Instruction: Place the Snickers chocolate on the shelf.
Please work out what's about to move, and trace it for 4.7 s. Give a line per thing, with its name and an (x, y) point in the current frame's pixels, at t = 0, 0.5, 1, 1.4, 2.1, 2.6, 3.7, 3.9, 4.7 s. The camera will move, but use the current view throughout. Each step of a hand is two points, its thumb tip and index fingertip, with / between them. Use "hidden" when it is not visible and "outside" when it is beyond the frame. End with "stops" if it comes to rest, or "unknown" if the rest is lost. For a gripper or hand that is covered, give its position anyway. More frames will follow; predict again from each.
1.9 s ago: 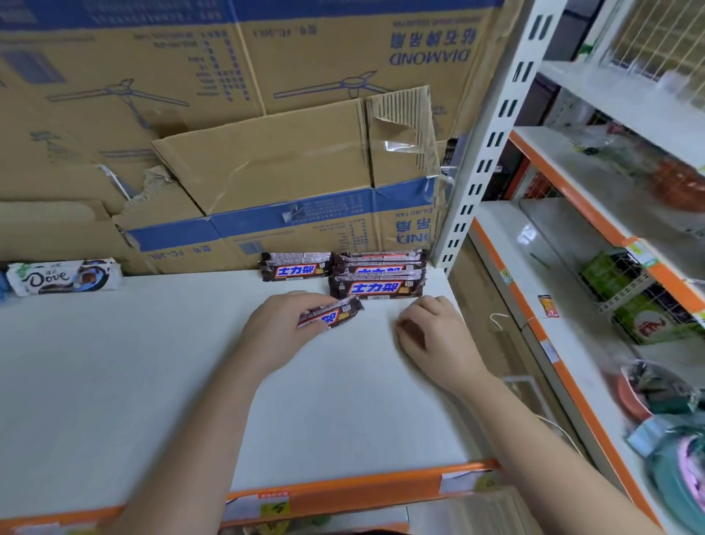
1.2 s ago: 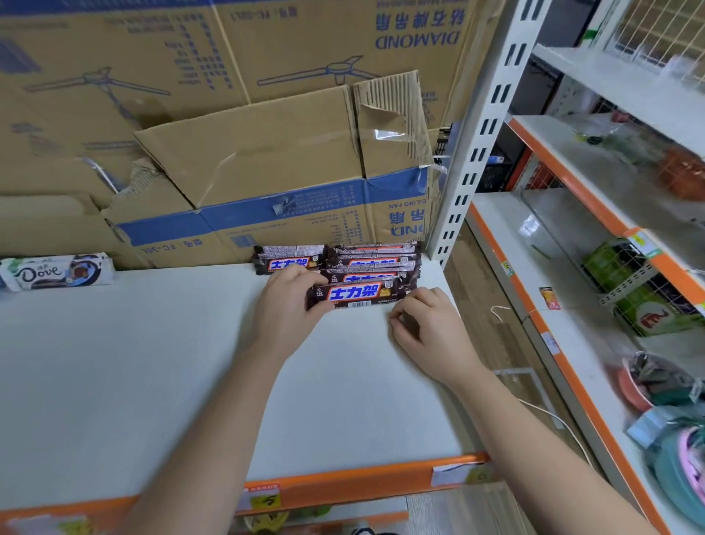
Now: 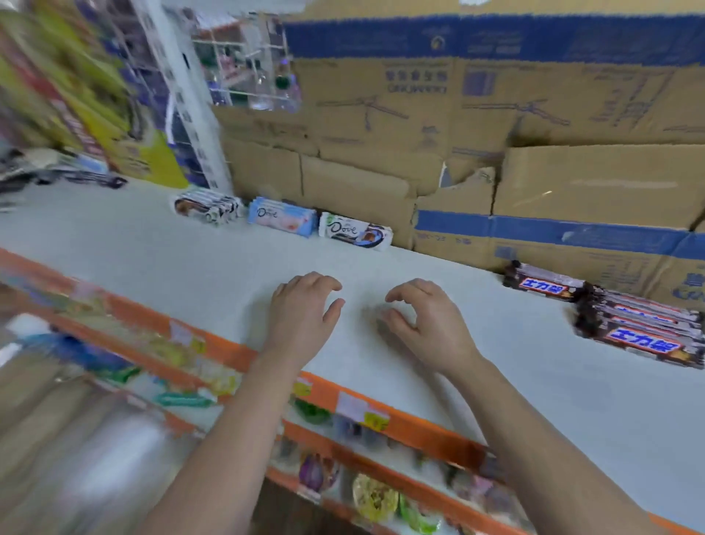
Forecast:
small brown Snickers bar: hidden outside outside outside outside outside (15, 195) (47, 219) (300, 260)
small brown Snickers bar: hidden hidden outside outside outside (0, 186) (69, 214) (100, 239) (365, 322)
left hand: (339, 300)/(337, 289) (71, 300)/(78, 290) outside outside outside outside (28, 208)/(27, 195) (61, 232)/(63, 218) (306, 271)/(312, 257)
right hand: (390, 310)/(388, 303) (134, 290)/(131, 282) (43, 225)/(41, 223) (12, 196)/(13, 196) outside outside (62, 215)/(59, 204) (86, 240)/(92, 234) (354, 321)/(366, 315)

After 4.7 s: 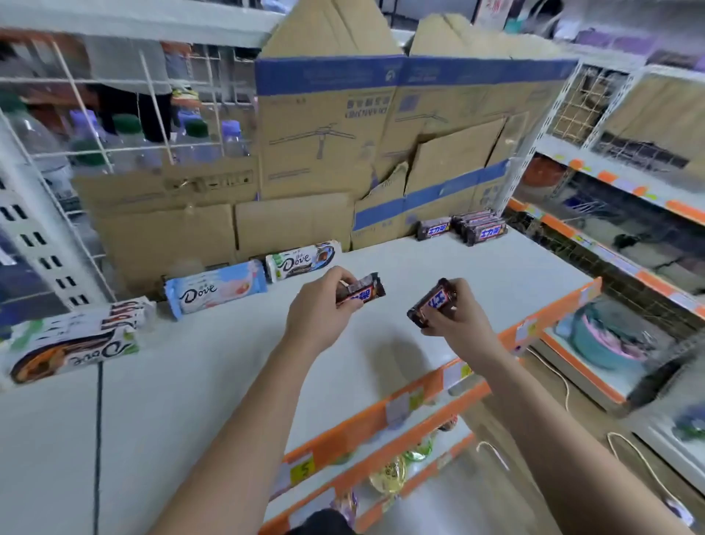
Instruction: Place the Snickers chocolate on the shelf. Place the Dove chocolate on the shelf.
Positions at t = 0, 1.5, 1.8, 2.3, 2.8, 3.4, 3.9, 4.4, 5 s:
small brown Snickers bar: (360, 291) (393, 281) (389, 275) (396, 240) stops
small brown Snickers bar: (433, 303) (392, 236) stops
left hand: (360, 300)/(355, 285) (398, 283)/(396, 273) (393, 278)/(392, 268) (398, 244)/(395, 235) (396, 237)/(389, 233) (351, 277)/(341, 280) (126, 478)/(106, 482) outside unknown
right hand: (427, 308)/(436, 296) (406, 233)/(402, 232) (411, 242)/(400, 238) (442, 258)/(429, 263) (440, 260)/(430, 262) (394, 274)/(380, 277) (194, 407)/(165, 412) outside outside

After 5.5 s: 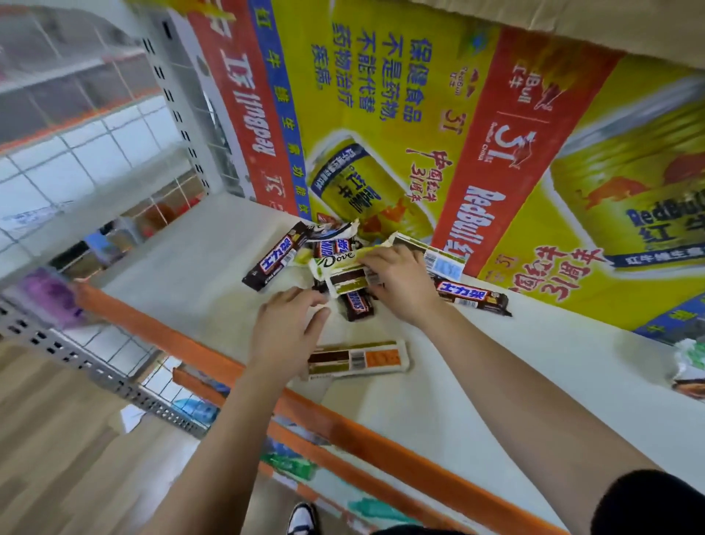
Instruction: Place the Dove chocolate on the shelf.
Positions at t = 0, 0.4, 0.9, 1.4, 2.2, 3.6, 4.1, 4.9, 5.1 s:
white and brown Dove bar: (355, 360) (360, 356) (436, 356) (653, 446) (575, 391) (606, 347) outside outside outside
pale yellow Dove bar: (363, 279) (404, 291) (541, 345) outside outside (605, 319) stops
left hand: (325, 307)/(325, 304) (360, 391)/(362, 342) (439, 344)/(427, 354) (653, 468)/(658, 454) (573, 399)/(580, 390) (619, 359)/(601, 330) outside outside outside
right hand: (370, 283)/(359, 255) (404, 277)/(404, 271) (524, 373)/(557, 354) outside outside outside/(687, 402) outside outside outside

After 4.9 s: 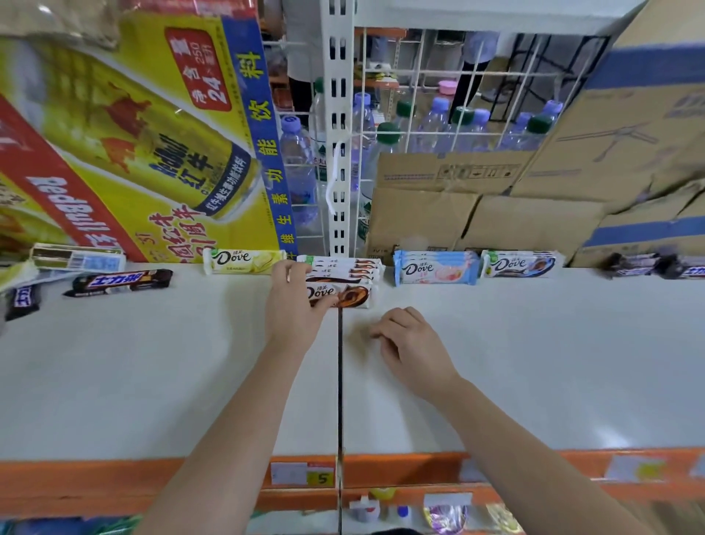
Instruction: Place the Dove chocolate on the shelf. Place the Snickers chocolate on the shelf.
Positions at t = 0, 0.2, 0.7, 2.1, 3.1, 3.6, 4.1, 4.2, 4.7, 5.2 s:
pale yellow Dove bar: outside outside outside (122, 271) (241, 262) (249, 262) stops
long brown Snickers bar: (119, 282) (119, 282) (119, 282) (203, 309) (277, 324) (394, 346) (625, 382) (658, 377) outside outside
left hand: (334, 295)/(309, 270) (330, 297)/(307, 272) (134, 319)/(133, 307) (121, 280)/(122, 269) (243, 265)/(242, 251) (342, 289)/(346, 286) (561, 343)/(560, 337) (591, 341)/(591, 332) (696, 315)/(696, 308) outside
right hand: (387, 339)/(371, 338) (374, 339)/(357, 337) (206, 311)/(202, 302) (207, 312)/(218, 308) (284, 326)/(292, 320) (409, 360)/(412, 353) (658, 404)/(663, 397) (692, 397)/(697, 391) outside outside

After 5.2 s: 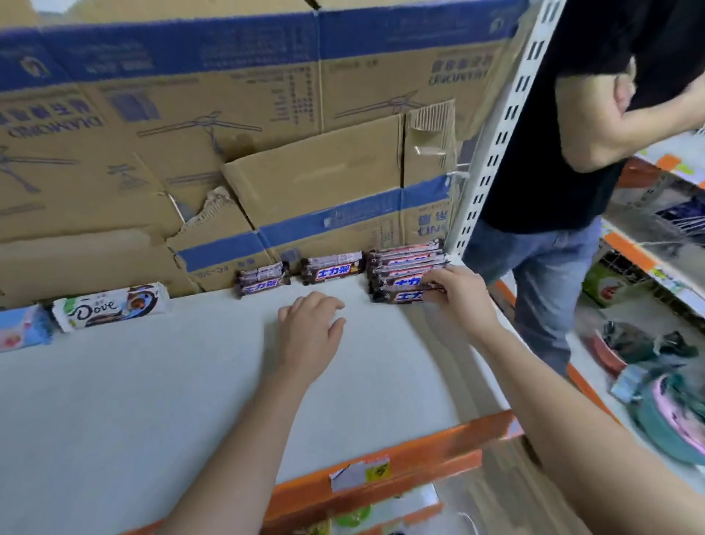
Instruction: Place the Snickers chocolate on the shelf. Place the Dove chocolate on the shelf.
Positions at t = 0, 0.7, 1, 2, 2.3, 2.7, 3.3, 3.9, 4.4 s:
long brown Snickers bar: (409, 295) (426, 287) stops
left hand: (339, 316)/(342, 305) (280, 343)/(276, 331) (116, 429)/(105, 419) outside outside outside outside outside outside
right hand: (427, 300)/(423, 289) (370, 301)/(357, 294) (208, 384)/(186, 385) outside outside outside outside outside outside

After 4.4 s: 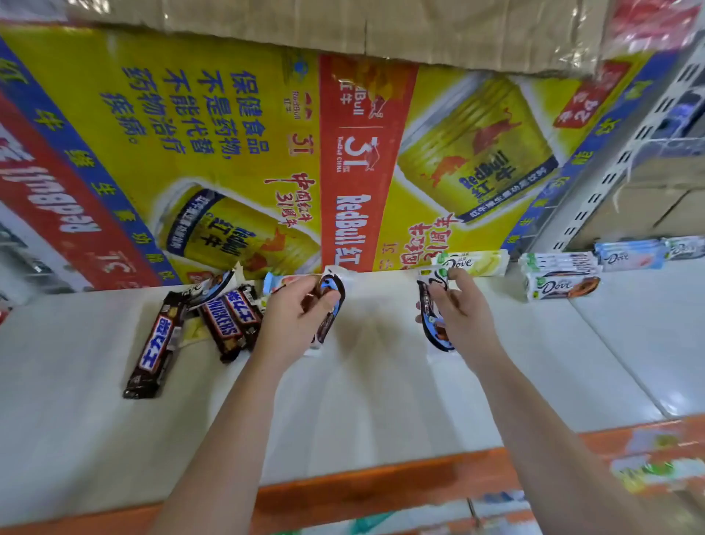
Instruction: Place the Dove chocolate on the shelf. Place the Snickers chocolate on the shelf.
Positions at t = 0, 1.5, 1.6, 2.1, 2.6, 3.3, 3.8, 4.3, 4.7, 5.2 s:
white and blue Dove bar: (436, 312) outside outside outside (702, 249) outside outside outside hidden hidden
white and blue Dove bar: (327, 308) (592, 304) (600, 303) (642, 318) (632, 312) (634, 266) (629, 261) (633, 254) (633, 254) hidden
left hand: (337, 291)/(327, 302) (652, 308)/(649, 293) (667, 305)/(660, 295) outside outside outside/(697, 257) (704, 261)/(692, 252) (679, 294)/(645, 297) (585, 394)/(546, 385) (399, 439)/(374, 424)
right hand: (431, 281)/(435, 281) outside outside outside/(697, 252) outside outside outside (701, 295)/(689, 292) (597, 357)/(585, 357) (434, 370)/(423, 366)

